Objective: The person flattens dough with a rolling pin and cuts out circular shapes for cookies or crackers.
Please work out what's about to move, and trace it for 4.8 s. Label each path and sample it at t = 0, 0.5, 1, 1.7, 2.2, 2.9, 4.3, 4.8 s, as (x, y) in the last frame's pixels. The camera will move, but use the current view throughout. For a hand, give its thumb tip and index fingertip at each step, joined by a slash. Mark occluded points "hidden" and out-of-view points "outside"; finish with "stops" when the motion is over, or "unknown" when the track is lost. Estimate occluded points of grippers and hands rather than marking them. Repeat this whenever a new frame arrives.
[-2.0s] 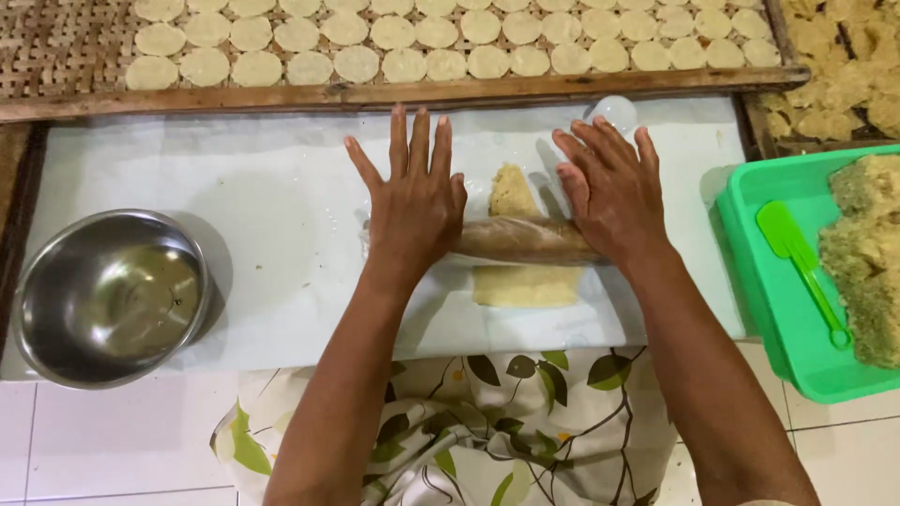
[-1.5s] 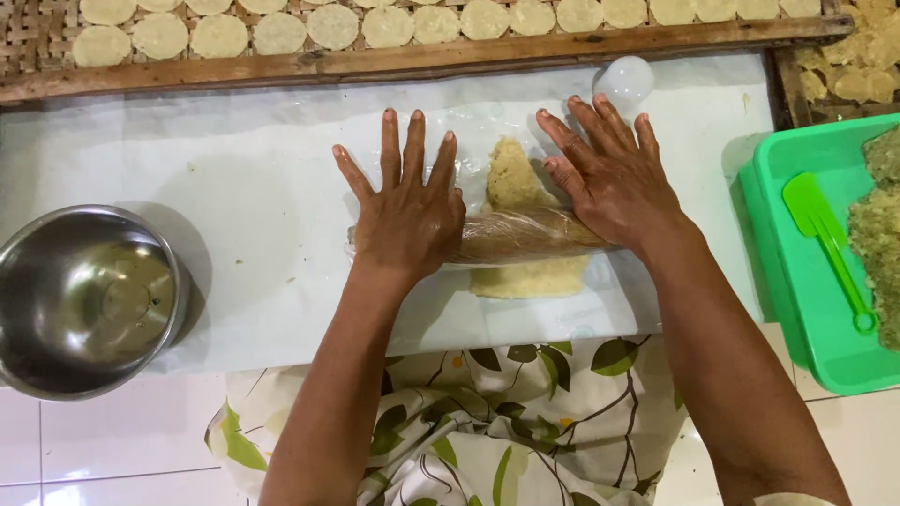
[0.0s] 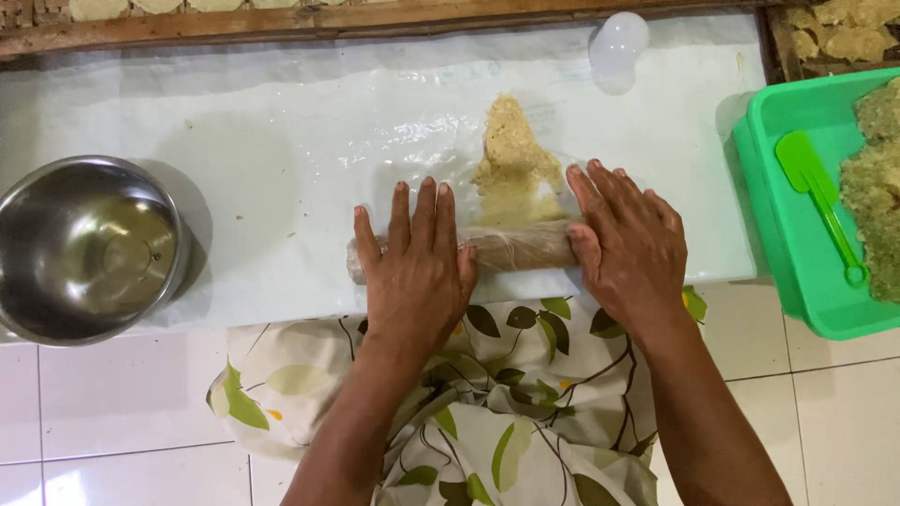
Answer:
plastic-wrapped wooden rolling pin: (509, 249) (509, 238) (490, 130) (494, 150) (502, 156) (503, 178) (513, 199) (507, 250)
left hand: (466, 251)/(441, 192) (464, 271)/(457, 196) (450, 171)/(445, 105) (451, 138)/(426, 93) (461, 147)/(431, 90) (463, 159)/(444, 112) (477, 235)/(461, 166) (490, 292)/(462, 214)
right hand: (573, 223)/(575, 172) (575, 271)/(565, 202) (557, 156)/(554, 94) (569, 106)/(549, 92) (585, 115)/(576, 76) (566, 128)/(545, 94) (568, 223)/(578, 151) (559, 277)/(576, 216)

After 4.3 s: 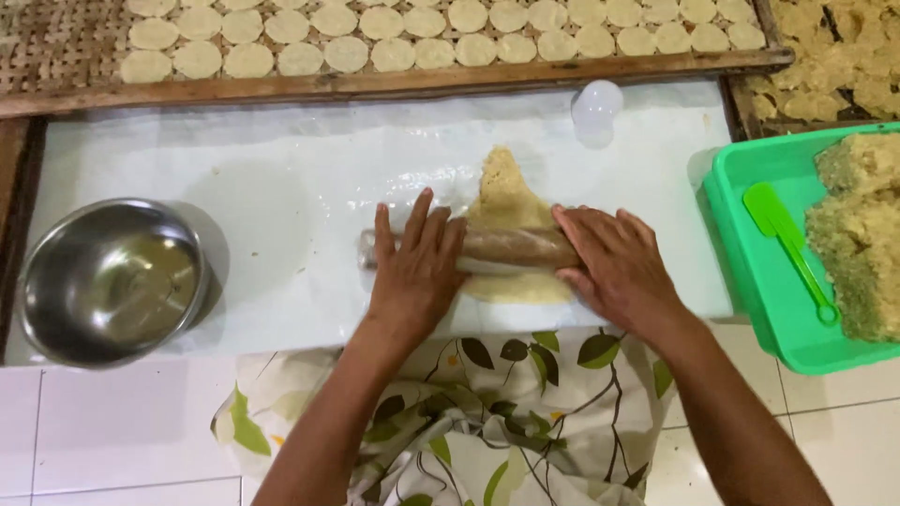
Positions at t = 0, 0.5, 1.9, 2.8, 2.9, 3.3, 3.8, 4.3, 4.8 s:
plastic-wrapped wooden rolling pin: (505, 247) (499, 296) (499, 242) (507, 266) (506, 279) (513, 272) (503, 225) (507, 240) (512, 252)
left hand: (471, 280)/(456, 216) (483, 336)/(456, 262) (451, 215)/(441, 168) (443, 295)/(453, 233) (481, 314)/(454, 235) (473, 268)/(449, 207) (440, 177)/(434, 113) (452, 222)/(442, 171) (474, 286)/(448, 222)
right hand: (556, 270)/(563, 204) (549, 322)/(563, 264) (549, 209)/(538, 167) (555, 307)/(552, 245) (547, 306)/(558, 247) (567, 228)/(551, 197) (545, 162)/(533, 138) (560, 202)/(543, 168) (578, 253)/(595, 199)

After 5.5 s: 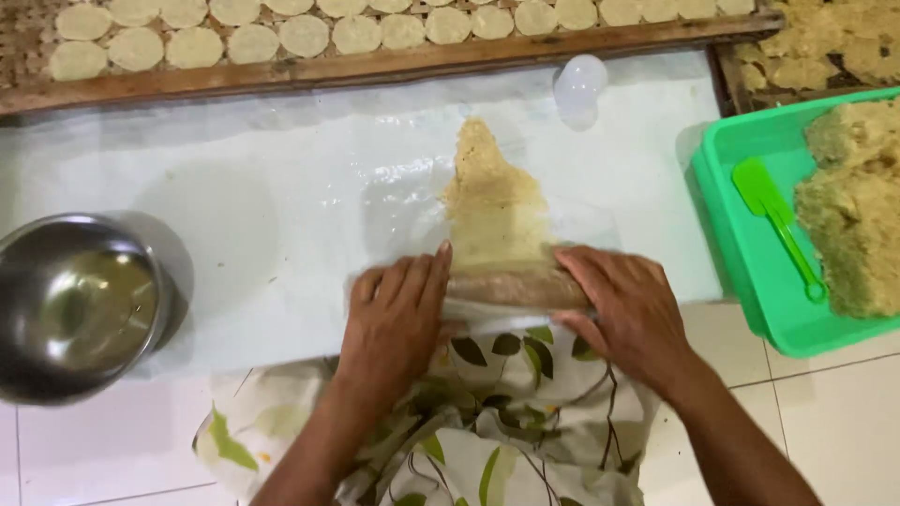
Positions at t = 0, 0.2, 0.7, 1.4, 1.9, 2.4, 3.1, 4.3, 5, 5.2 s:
plastic-wrapped wooden rolling pin: (503, 288) (501, 293) (496, 250) (507, 276) (497, 219) (502, 247) (507, 279) (502, 277) (496, 227) (497, 238)
left hand: (456, 328)/(443, 245) (469, 321)/(432, 241) (445, 225)/(420, 170) (451, 283)/(422, 226) (439, 165)/(416, 94) (447, 236)/(419, 183) (460, 311)/(441, 252) (468, 292)/(432, 219) (430, 185)/(410, 117) (433, 213)/(412, 155)
right hand: (557, 321)/(557, 253) (560, 285)/(558, 235) (543, 206)/(532, 164) (570, 250)/(560, 208) (536, 144)/(525, 105) (545, 202)/(537, 157) (569, 283)/(584, 217) (546, 275)/(557, 221) (535, 162)/(528, 133) (538, 187)/(524, 150)

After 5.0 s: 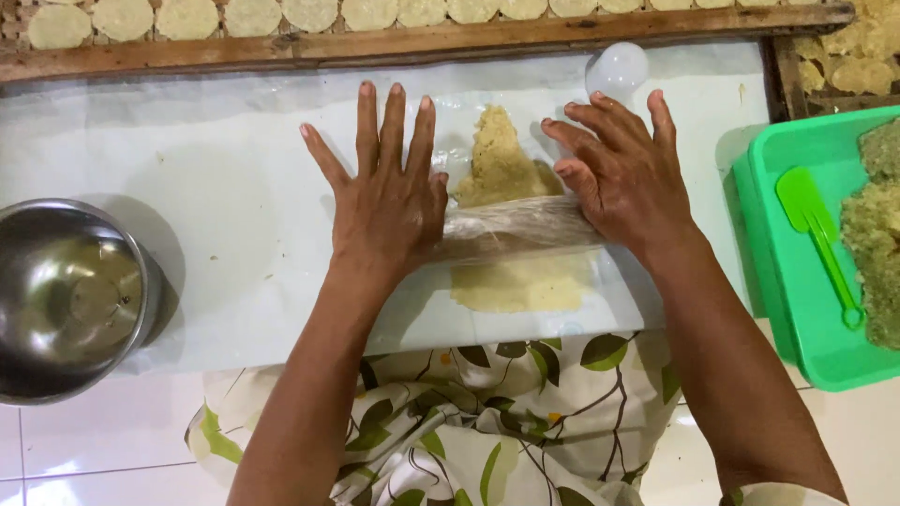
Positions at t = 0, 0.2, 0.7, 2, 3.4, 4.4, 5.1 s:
plastic-wrapped wooden rolling pin: (510, 228) (511, 240) (514, 275) (513, 255) (501, 180) (494, 201) (504, 240)
left hand: (442, 178)/(425, 102) (444, 209)/(425, 144) (454, 271)/(428, 216) (455, 235)/(429, 178) (475, 100)/(444, 34) (424, 146)/(447, 53) (466, 219)/(442, 158)
right hand: (559, 160)/(553, 127) (560, 187)/(547, 145) (569, 248)/(561, 201) (560, 227)/(563, 173) (545, 114)/(533, 69) (539, 153)/(531, 97) (554, 223)/(568, 161)

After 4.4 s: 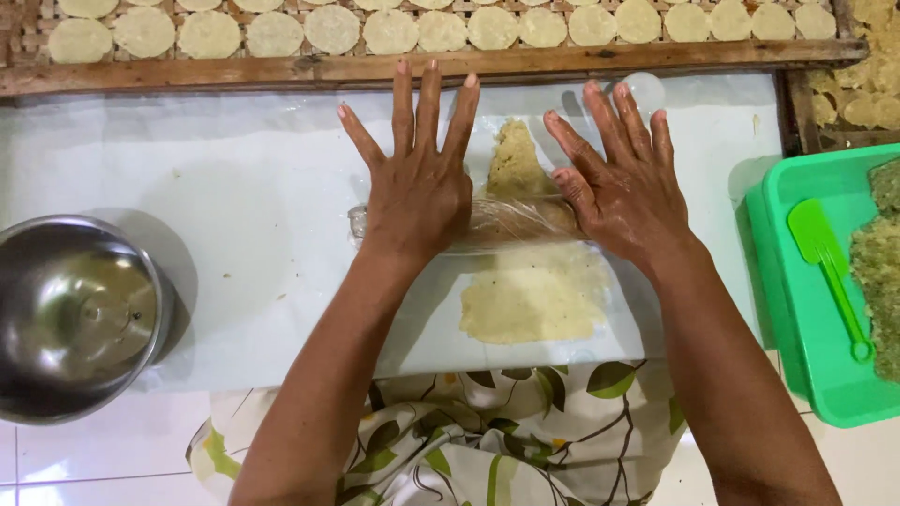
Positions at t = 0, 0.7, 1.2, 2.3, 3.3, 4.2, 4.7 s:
plastic-wrapped wooden rolling pin: (510, 221) (519, 260) (526, 266) (520, 242) (518, 310) (499, 254) (512, 293)
left hand: (442, 164)/(471, 75) (482, 238)/(460, 177) (477, 295)/(475, 220) (480, 161)/(462, 84) (474, 324)/(445, 261) (454, 208)/(427, 146) (479, 304)/(457, 242)
right hand: (557, 174)/(550, 119) (570, 244)/(586, 184) (591, 291)/(579, 216) (570, 173)/(564, 122) (577, 317)/(574, 264) (534, 196)/(528, 141) (562, 297)/(569, 227)

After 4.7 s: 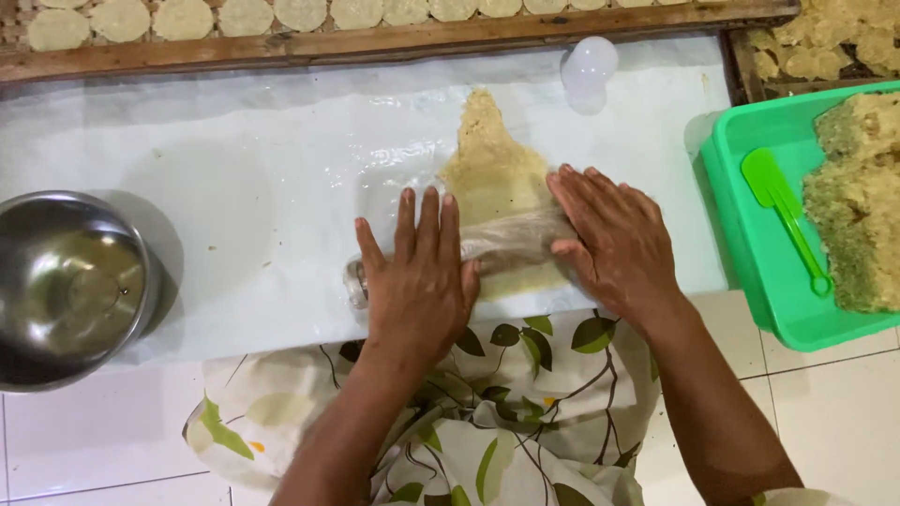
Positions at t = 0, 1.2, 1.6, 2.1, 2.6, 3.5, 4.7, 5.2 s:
plastic-wrapped wooden rolling pin: (502, 246) (502, 187) (506, 236) (513, 266) (498, 202) (508, 273) (516, 291) (507, 245)
left hand: (471, 261)/(445, 201) (453, 131)/(428, 62) (462, 220)/(430, 163) (475, 300)/(445, 236) (461, 169)/(430, 98) (468, 328)/(458, 258) (477, 340)/(461, 272) (475, 268)/(440, 202)
right hand: (550, 243)/(553, 178) (539, 125)/(536, 70) (555, 204)/(543, 153) (569, 279)/(560, 231) (539, 153)/(529, 105) (558, 318)/(563, 249) (576, 344)/(568, 274) (541, 278)/(549, 203)

